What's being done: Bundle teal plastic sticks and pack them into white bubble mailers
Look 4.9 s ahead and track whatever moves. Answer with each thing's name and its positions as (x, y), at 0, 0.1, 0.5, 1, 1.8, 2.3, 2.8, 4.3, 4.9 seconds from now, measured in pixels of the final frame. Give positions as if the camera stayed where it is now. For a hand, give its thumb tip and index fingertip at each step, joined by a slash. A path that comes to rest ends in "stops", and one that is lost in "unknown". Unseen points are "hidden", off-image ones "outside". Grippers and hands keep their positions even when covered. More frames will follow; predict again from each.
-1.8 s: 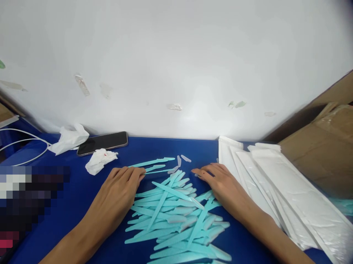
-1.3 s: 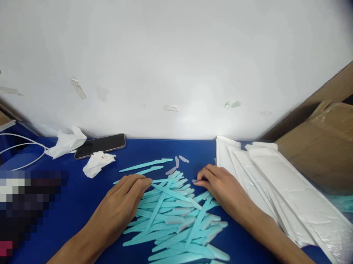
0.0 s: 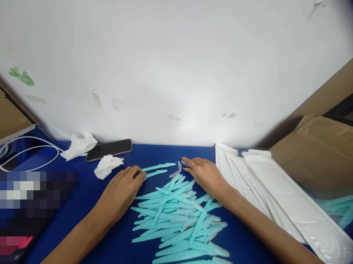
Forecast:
teal plastic stick: (153, 174) (152, 173) (161, 175) (164, 175) (165, 184) hidden hidden hidden hidden
small clear plastic cap: (184, 163) (183, 163) (181, 166) (180, 168) (176, 179) hidden hidden hidden hidden
small clear plastic cap: (174, 175) (174, 175) (174, 175) (174, 175) (174, 175) (174, 175) (174, 175) (172, 174) (183, 164)
left hand: (142, 179)/(145, 177) (134, 179)/(143, 178) (150, 178)/(155, 176) (155, 181)/(161, 178) (157, 188)/(164, 191) (146, 175)/(150, 167) (131, 177)/(144, 171) (139, 172)/(145, 166) (134, 172)/(142, 167)
right hand: (189, 169)/(181, 162) (190, 170)/(177, 165) (187, 165)/(184, 164) (188, 169)/(185, 171) (181, 180)/(179, 178) (181, 166)/(184, 167) unknown

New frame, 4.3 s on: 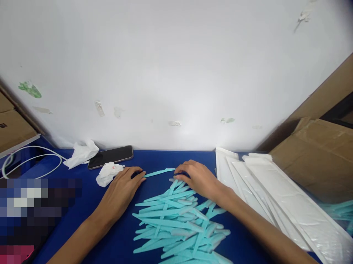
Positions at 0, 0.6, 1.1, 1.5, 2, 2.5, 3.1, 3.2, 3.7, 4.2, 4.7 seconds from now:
teal plastic stick: (156, 173) (158, 170) (159, 171) (159, 172) (161, 172) (168, 183) hidden hidden hidden hidden hidden
small clear plastic cap: (173, 180) (184, 169) (185, 174) (183, 176) (186, 176) hidden hidden hidden hidden hidden hidden
bundle of teal sticks: hidden hidden hidden hidden hidden hidden (177, 187) (179, 188) (174, 177) (171, 169) (171, 176)
left hand: (141, 179)/(146, 172) (135, 179)/(143, 173) (133, 176)/(142, 171) (134, 174)/(142, 171) (133, 177)/(143, 174) (149, 187)/(153, 184) (173, 202)/(172, 182) (173, 201)/(173, 183) (169, 185)/(171, 171) (181, 173)/(178, 176) (182, 179)/(182, 174)
right hand: (177, 175)/(177, 175) (187, 172)/(186, 172) (191, 175)/(187, 177) (189, 178)/(185, 180) (191, 177)/(185, 178) unknown

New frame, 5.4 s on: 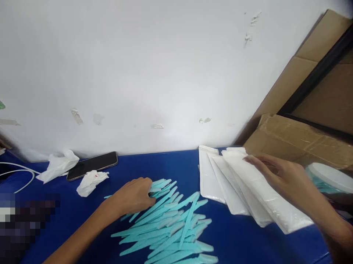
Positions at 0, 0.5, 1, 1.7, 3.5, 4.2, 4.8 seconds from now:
bundle of teal sticks: (152, 191) (141, 183) (143, 193) (144, 194) (141, 204) (145, 214) (144, 216)
small clear plastic cap: hidden hidden hidden hidden (189, 150) (142, 194) (140, 196)
teal plastic stick: hidden (133, 182) (131, 194) (131, 195) (131, 202) (141, 207) (140, 206)
left hand: (153, 198)/(147, 201) (154, 175)/(155, 182) (155, 182)/(160, 196) (154, 183)/(162, 180) (156, 196)/(160, 208) (165, 212)/(168, 211) (167, 221)/(170, 212)
right hand: (251, 160)/(246, 162) (219, 165)/(210, 163) (151, 173)/(156, 188) (152, 175)/(154, 186) (191, 142)/(191, 152) (144, 190)/(140, 191) unknown

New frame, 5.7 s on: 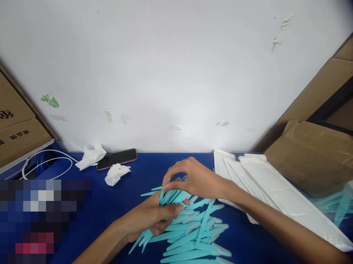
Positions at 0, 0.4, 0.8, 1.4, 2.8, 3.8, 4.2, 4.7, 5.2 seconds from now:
bundle of teal sticks: (165, 204) (163, 209) (166, 202) (170, 200) (174, 148) (178, 143) (185, 149) (164, 137) (177, 143)
teal plastic stick: (162, 198) (163, 195) (164, 191) (185, 156) hidden (210, 192) stops
white bubble mailer: (290, 201) (290, 201) (290, 201) (290, 201) (231, 192) (249, 178) (251, 181) (207, 186) (209, 180)
left hand: (184, 206)/(186, 203) (184, 211)/(182, 205) (183, 198)/(185, 203) (186, 197)/(179, 201) (180, 120)/(178, 144) (177, 147)/(171, 156) (184, 154)/(178, 160) (180, 116)/(184, 141) (223, 146)/(211, 134)
right hand: (165, 189)/(165, 191) (162, 196)/(163, 198) (171, 173)/(170, 177) (194, 144)/(193, 145) (219, 202)/(218, 173) (235, 190)/(241, 165) (236, 191)/(239, 167) (212, 199)/(217, 175) (213, 194)/(219, 172)

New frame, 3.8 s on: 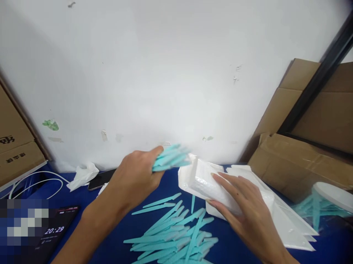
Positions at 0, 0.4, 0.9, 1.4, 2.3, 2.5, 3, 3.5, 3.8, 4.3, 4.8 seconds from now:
bundle of teal sticks: (163, 160) (169, 164) (150, 156) (160, 160) (177, 172) hidden hidden hidden hidden hidden hidden
white bubble mailer: (223, 187) (226, 189) (189, 196) (192, 190) (199, 190) (195, 186) (187, 158) hidden (166, 167) (166, 174) (177, 171)
left hand: (162, 164)/(157, 171) (169, 169)/(163, 174) (162, 139)/(167, 158) (192, 161)/(188, 151) (194, 167)/(181, 145) (185, 157)/(173, 142) (186, 146)/(181, 141) (163, 143)/(165, 148) (163, 142)/(164, 136) (149, 141)/(150, 144) (157, 203)/(161, 195)
right hand: (214, 199)/(215, 175) (216, 201)/(215, 178) (194, 209)/(195, 186) (194, 203)/(197, 183) (200, 199)/(200, 182) (201, 198)/(201, 181) (194, 172)/(210, 138) (188, 142)/(180, 142) (187, 142)/(178, 139) (152, 180)/(150, 168) unknown

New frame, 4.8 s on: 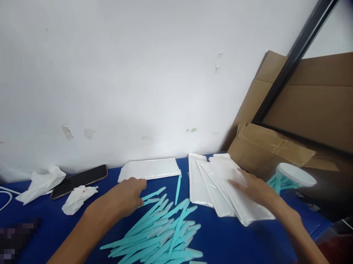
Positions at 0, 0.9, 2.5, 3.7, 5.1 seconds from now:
bundle of teal sticks: (150, 197) (160, 199) hidden (142, 154) (142, 175)
white bubble mailer: (240, 189) (240, 189) (240, 189) (153, 249) (128, 222)
left hand: (138, 203)/(143, 193) (151, 212)/(154, 197) unknown

